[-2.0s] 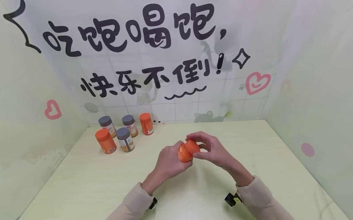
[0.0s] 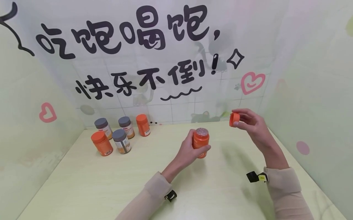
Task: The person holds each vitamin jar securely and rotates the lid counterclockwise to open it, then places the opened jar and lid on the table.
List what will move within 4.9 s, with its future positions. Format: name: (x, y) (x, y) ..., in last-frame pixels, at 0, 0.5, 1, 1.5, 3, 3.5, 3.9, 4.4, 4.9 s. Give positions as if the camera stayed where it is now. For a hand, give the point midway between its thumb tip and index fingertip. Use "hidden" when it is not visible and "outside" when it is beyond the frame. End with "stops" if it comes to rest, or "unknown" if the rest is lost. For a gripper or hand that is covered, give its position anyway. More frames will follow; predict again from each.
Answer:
orange vitamin jar: (201, 142) (216, 136) (223, 136) stops
orange jar lid: (234, 120) (245, 117) (249, 117) (248, 119) (236, 140) (236, 143) stops
left hand: (201, 139) (215, 133) (220, 134) (222, 135) (147, 134) (110, 122) (108, 124) (113, 131) (118, 138)
right hand: (228, 118) (242, 115) (245, 116) (243, 118) (230, 137) (229, 142) (231, 141) (239, 128) (238, 120)

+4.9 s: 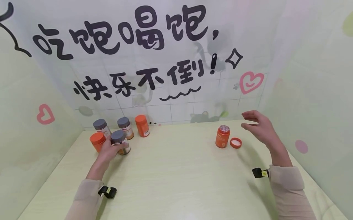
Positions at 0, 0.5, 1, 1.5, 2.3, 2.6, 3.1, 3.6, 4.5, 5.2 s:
gray vitamin jar with white label: (122, 145) (125, 143) (133, 140) (156, 148) (175, 152) (178, 156) (181, 158) (182, 160) (182, 162) (179, 159)
gray lid with orange inside: (118, 136) (121, 132) (134, 127) (160, 136) (181, 145) (185, 149) (187, 149) (188, 151) (189, 153) (186, 151)
left hand: (117, 139) (120, 134) (132, 129) (159, 145) (177, 152) (178, 157) (178, 157) (180, 161) (181, 164) (178, 161)
right hand: (237, 119) (231, 119) (219, 123) (208, 128) (186, 142) (179, 150) (180, 155) (182, 156) (182, 157) (178, 153)

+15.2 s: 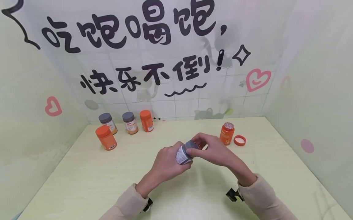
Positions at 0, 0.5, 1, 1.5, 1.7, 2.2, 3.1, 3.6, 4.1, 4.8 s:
gray vitamin jar with white label: (183, 155) (183, 155) (183, 155) (184, 156) (184, 155) (185, 156) (183, 151) (180, 138) (190, 132) (194, 134)
gray lid with orange inside: (190, 147) (192, 148) (190, 146) (191, 147) (192, 147) (193, 149) (200, 143) (209, 133) (216, 128) (218, 127)
left hand: (184, 156) (183, 156) (183, 156) (183, 157) (183, 157) (184, 157) (183, 153) (184, 135) (189, 126) (193, 132)
right hand: (184, 148) (184, 148) (183, 146) (184, 149) (183, 149) (184, 150) (191, 144) (201, 134) (208, 128) (210, 126)

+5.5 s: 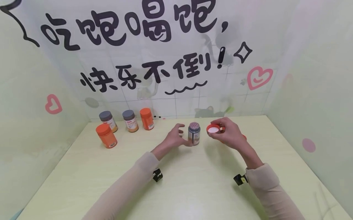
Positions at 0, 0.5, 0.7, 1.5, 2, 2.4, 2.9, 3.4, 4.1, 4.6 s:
gray lid with orange inside: (213, 130) (210, 133) (208, 135) (206, 139) stops
orange vitamin jar with lid: (106, 136) (106, 136) (106, 136) (106, 136) (104, 136) (105, 136) (114, 134) (141, 134) (174, 145) (184, 150)
left hand: (183, 134) (153, 131) (133, 125) (96, 125) (102, 132) (104, 132) (114, 128) (142, 128) (175, 148) (183, 155)
right hand: (206, 129) (201, 132) (200, 134) (200, 137) (199, 136) (201, 137) (199, 140) (195, 141) (187, 143) (183, 146)

